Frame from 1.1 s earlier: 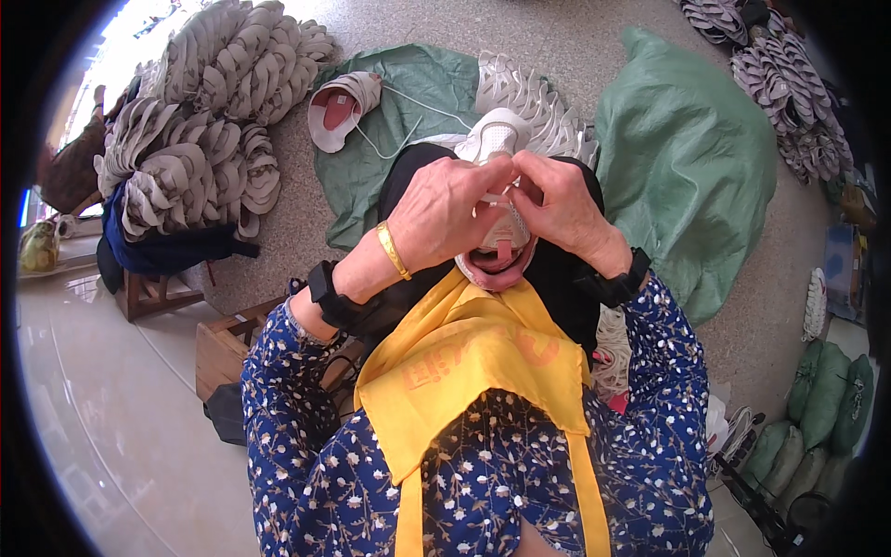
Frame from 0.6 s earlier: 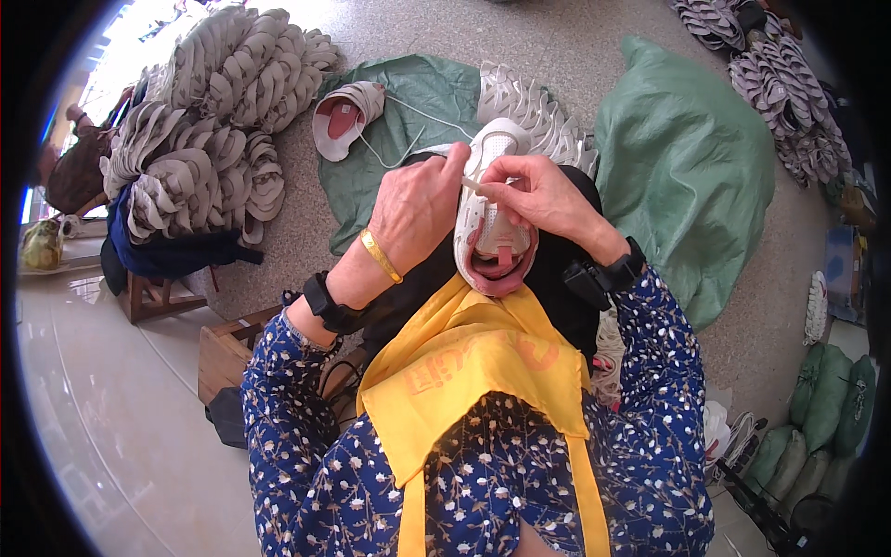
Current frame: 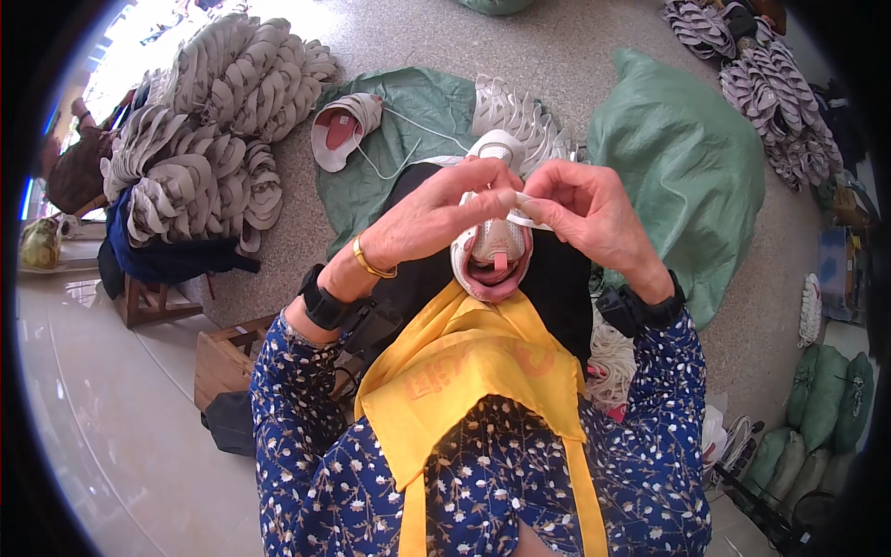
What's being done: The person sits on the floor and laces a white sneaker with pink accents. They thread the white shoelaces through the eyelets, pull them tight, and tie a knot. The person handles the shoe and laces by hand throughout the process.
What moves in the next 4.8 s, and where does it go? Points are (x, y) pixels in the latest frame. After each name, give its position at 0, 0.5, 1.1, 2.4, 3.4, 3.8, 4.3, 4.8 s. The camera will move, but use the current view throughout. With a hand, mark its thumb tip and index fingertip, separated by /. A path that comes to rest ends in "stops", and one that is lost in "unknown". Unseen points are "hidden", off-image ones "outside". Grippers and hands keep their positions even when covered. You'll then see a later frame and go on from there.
white shoelace: (521, 209) (533, 203) (543, 210) (509, 216) stops
left hand: (514, 204)/(510, 210) (496, 196)/(488, 185) (497, 191)/(489, 194) (483, 226)/(480, 214) (488, 221)/(487, 211) (488, 218)/(484, 210) stops
right hand: (527, 205)/(528, 205) (559, 215)/(564, 214) (606, 208)/(611, 221) (525, 219)/(532, 218) (515, 212)/(516, 215) stops

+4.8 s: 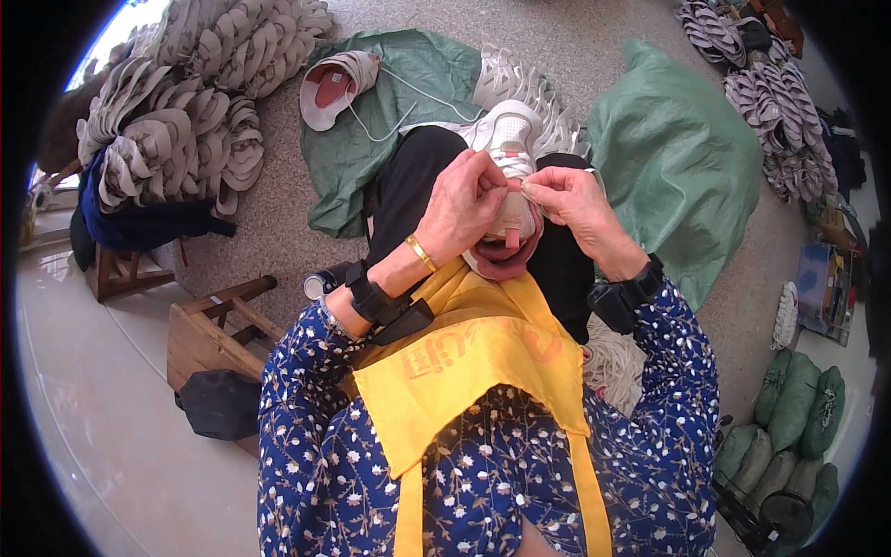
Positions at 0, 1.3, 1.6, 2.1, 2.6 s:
white shoelace: (519, 185) (519, 187) (519, 186) (498, 184) (456, 192)
left hand: (500, 190)/(497, 182) (498, 189)/(495, 186) (499, 192)/(492, 186) (362, 190)/(353, 192) (290, 228)/(283, 210)
right hand: (525, 186)/(522, 189) (523, 190)/(522, 192) (520, 189)/(530, 192) (578, 189)/(583, 181) (546, 205)/(547, 191)

